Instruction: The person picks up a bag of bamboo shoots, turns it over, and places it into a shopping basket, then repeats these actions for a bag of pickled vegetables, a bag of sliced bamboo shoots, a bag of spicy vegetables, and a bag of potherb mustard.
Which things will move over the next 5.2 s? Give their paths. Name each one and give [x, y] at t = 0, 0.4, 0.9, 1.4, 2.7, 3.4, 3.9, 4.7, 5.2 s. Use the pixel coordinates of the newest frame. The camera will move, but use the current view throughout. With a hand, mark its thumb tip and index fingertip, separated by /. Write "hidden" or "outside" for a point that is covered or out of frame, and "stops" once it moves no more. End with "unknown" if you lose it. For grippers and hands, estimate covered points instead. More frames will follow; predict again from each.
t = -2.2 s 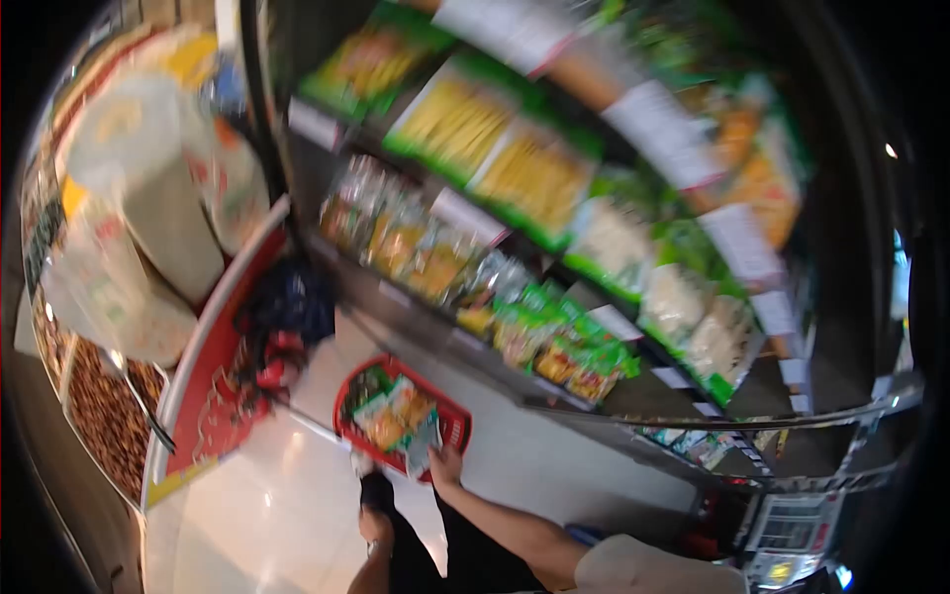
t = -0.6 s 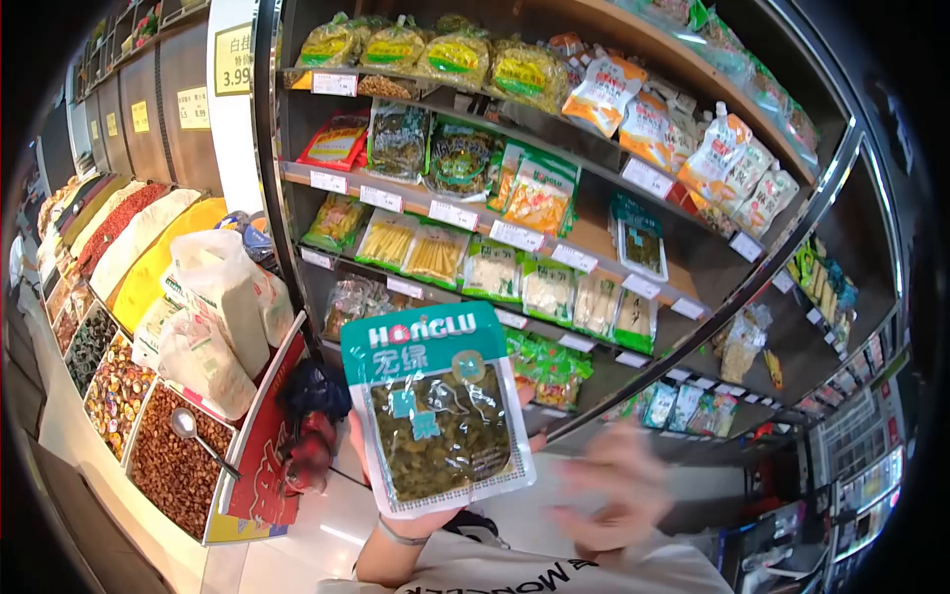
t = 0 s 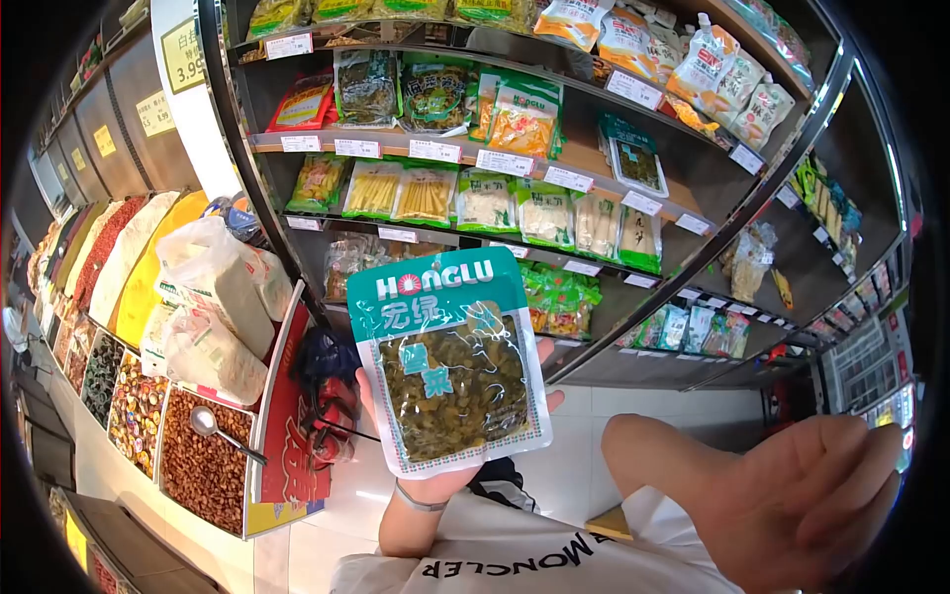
teal Honglu bag of pickled greens: [450, 361] [434, 377] [529, 379] [499, 404] [550, 362] [440, 426] [521, 355] [608, 270] [595, 173]
left hand: [354, 366]/[485, 313] [375, 381]/[436, 317] [456, 397]/[375, 328] [405, 428]/[431, 381] [485, 397]/[430, 314] [435, 372]/[505, 336] [523, 349]/[457, 292] [666, 237]/[651, 215] [649, 159]/[634, 134]
right hand: outside/[815, 559] [571, 474]/[581, 418] [538, 432]/[523, 397] [553, 419]/[510, 402] [580, 417]/[562, 373] [470, 538]/[459, 459] [569, 405]/[583, 361] [691, 267]/[690, 250] [675, 180]/[677, 164]

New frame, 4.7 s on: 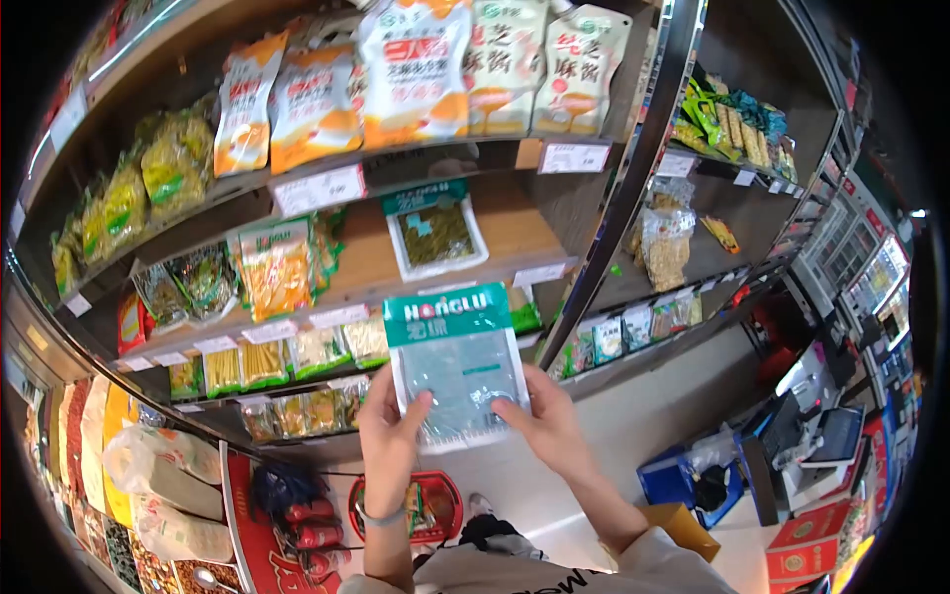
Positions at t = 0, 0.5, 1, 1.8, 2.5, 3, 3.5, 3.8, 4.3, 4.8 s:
teal Honglu bag of pickled greens: [456, 367] [435, 235] [442, 229] [421, 224] [431, 233] stops
green-edged bag of sliced bamboo shoots: hidden [393, 520] [393, 520] [393, 520] [393, 520] [393, 520] [393, 520] [393, 519] [365, 551] [335, 537]
left hand: [430, 392]/[410, 357] [426, 236]/[397, 209] [427, 213]/[428, 210] [390, 261]/[374, 236] outside/[363, 591] outside outside outside [357, 572]/[371, 573] [302, 543]/[315, 537]
right hand: [495, 404]/[499, 367] [474, 244]/[472, 217] [464, 270]/[448, 241] [441, 262]/[425, 246] [473, 536]/[472, 533] [428, 561]/[427, 560] [407, 526]/[412, 523] [401, 530]/[404, 528] [376, 562]/[377, 559] [366, 568]/[359, 561]

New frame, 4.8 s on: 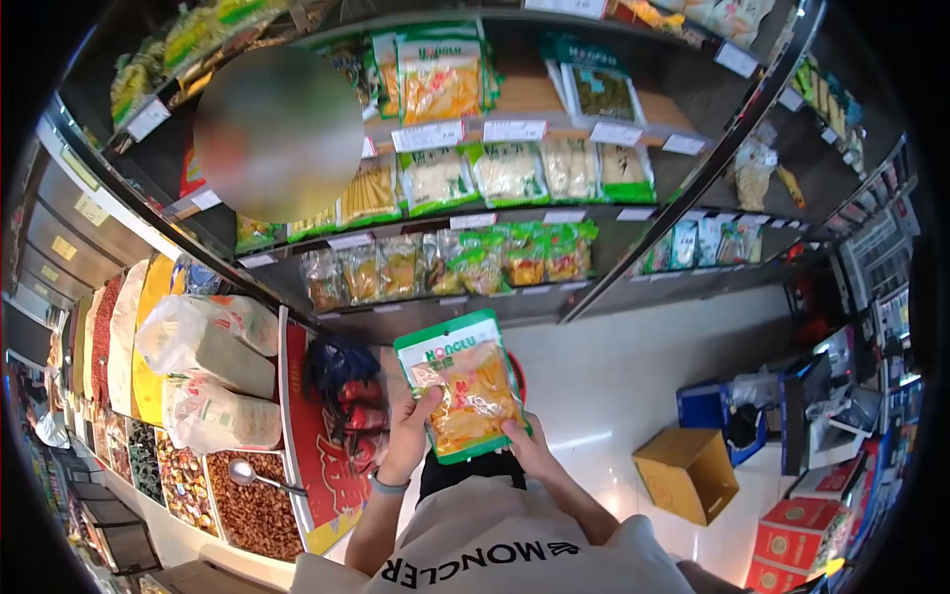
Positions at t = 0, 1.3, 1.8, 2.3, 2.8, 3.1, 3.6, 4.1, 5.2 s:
green-edged bag of sliced bamboo shoots: [462, 388] [472, 352] [465, 344] [499, 350] [414, 364] [411, 367] [446, 327] [405, 317] [418, 149]
left hand: [432, 391]/[445, 384] [474, 438]/[475, 385] [407, 386]/[445, 364] [450, 400]/[425, 319] [319, 417]/[390, 373] [303, 396]/[373, 361] [402, 407]/[336, 316] [330, 357]/[284, 294] [381, 155]/[378, 128]
right hand: [501, 423]/[486, 417] [543, 414]/[517, 382] [537, 428]/[518, 378] [513, 463]/[547, 385] [440, 490]/[420, 482] [438, 490]/[415, 508] [485, 424]/[505, 376] [480, 381]/[465, 335] [451, 163]/[457, 138]

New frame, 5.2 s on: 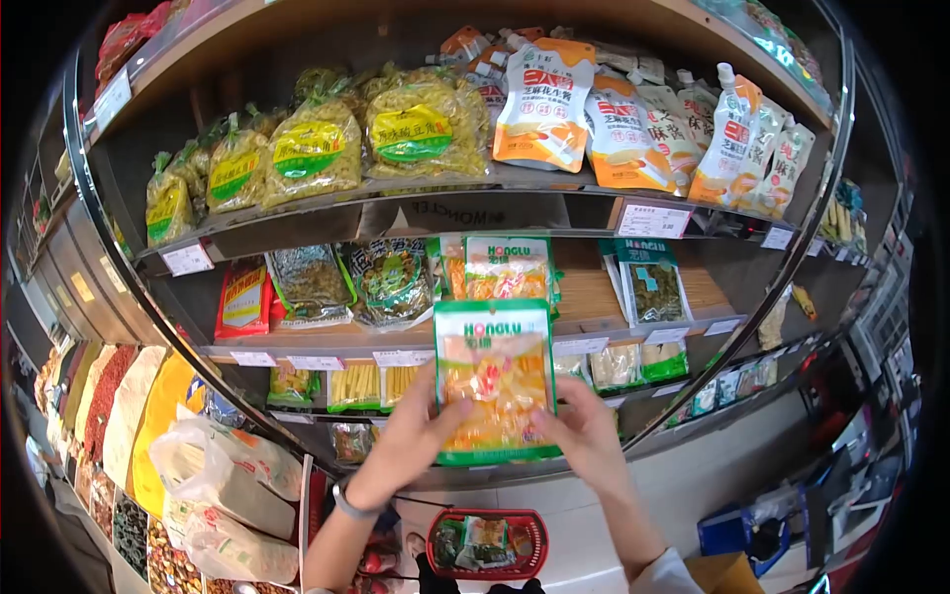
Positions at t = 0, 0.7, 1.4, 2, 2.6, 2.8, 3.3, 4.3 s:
green-edged bag of sliced bamboo shoots: [496, 382] [501, 285] stops
green-edged bag of sliced bamboo shoots: [487, 533] [487, 533] [487, 533] [487, 533] [483, 529] [497, 536] [452, 582] outside
left hand: [469, 402]/[460, 361] [480, 284]/[452, 254] [463, 482]/[467, 469] outside outside outside [419, 565]/[456, 557] outside
right hand: [537, 413]/[542, 383] [530, 323]/[547, 264] [576, 507]/[576, 493] [520, 573]/[518, 576] [494, 536]/[496, 537] [497, 546]/[500, 550] outside outside

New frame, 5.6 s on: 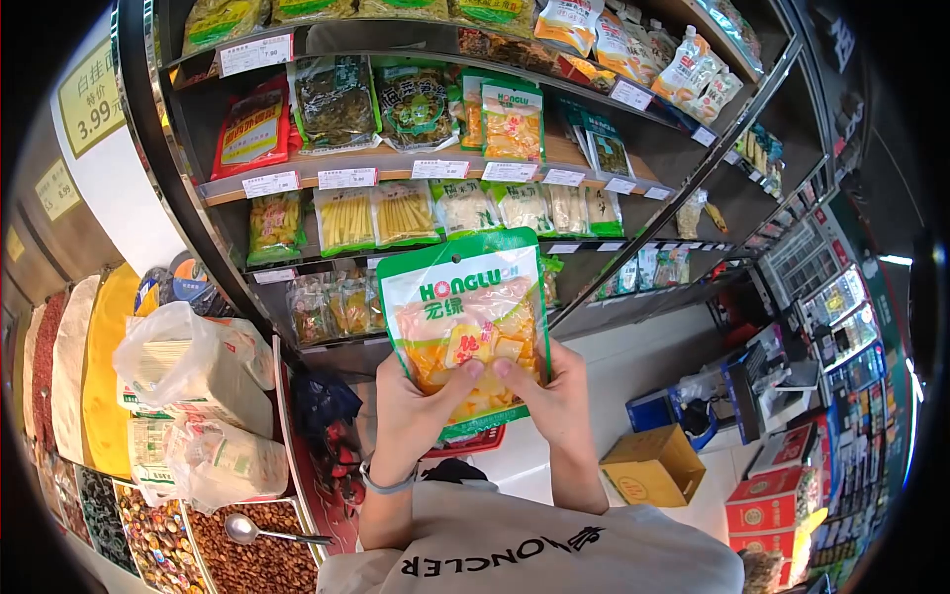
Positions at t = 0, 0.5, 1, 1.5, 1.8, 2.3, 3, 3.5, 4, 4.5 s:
green-edged bag of sliced bamboo shoots: [469, 333] [464, 353] [484, 396] [479, 401] [483, 379] [454, 362] [443, 361] [467, 363] [494, 308] [554, 189]
left hand: [477, 364]/[465, 337] [419, 354]/[444, 355] [449, 366]/[465, 364] [470, 376]/[462, 366] [462, 374]/[461, 363] [421, 347]/[430, 342] [374, 355]/[484, 323] [447, 404]/[466, 317] [483, 337]/[470, 285] [552, 225]/[551, 179]
right hand: [497, 368]/[496, 334] [495, 382]/[494, 354] [517, 378]/[508, 363] [505, 370]/[501, 365] [512, 347]/[510, 336] [498, 375]/[489, 327] [417, 457]/[411, 431] [475, 449]/[495, 418] [536, 357]/[539, 337] [569, 216]/[571, 204]

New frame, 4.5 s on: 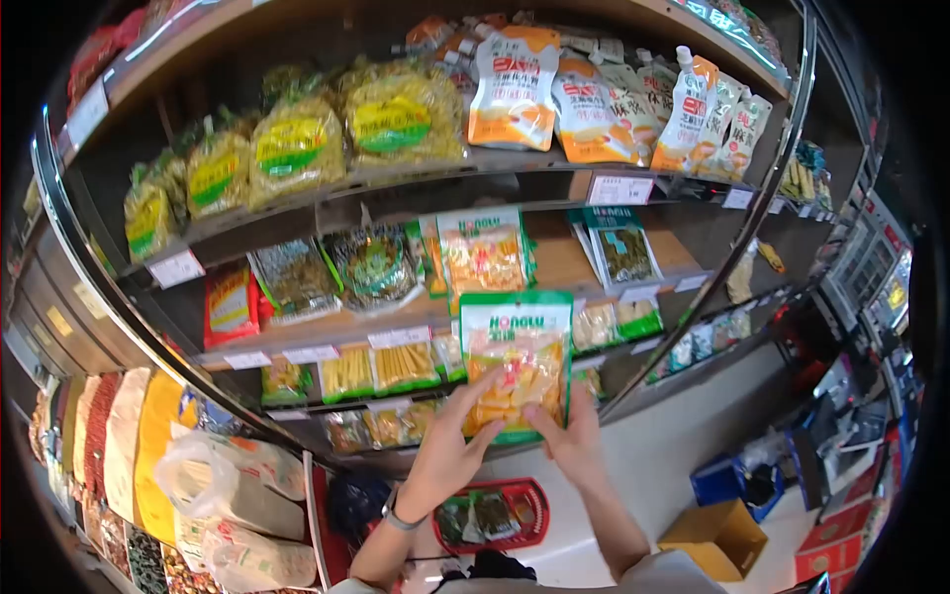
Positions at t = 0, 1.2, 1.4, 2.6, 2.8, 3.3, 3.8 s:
green-edged bag of sliced bamboo shoots: [515, 365] [483, 262] stops
red bag of pickled vegetables: hidden [521, 506] [521, 506] [521, 506] [523, 506] [523, 525] [522, 522]
left hand: [502, 424]/[496, 368] [467, 485]/[472, 474] outside/[480, 584] outside/[459, 589] outside/[459, 592] [489, 581]/[483, 578] [492, 535]/[498, 522]
right hand: [531, 402]/[542, 377] [572, 447]/[571, 441] [547, 544]/[545, 541] [526, 523]/[529, 522] [526, 526]/[525, 527] [537, 531]/[533, 535] [571, 561]/[565, 568]

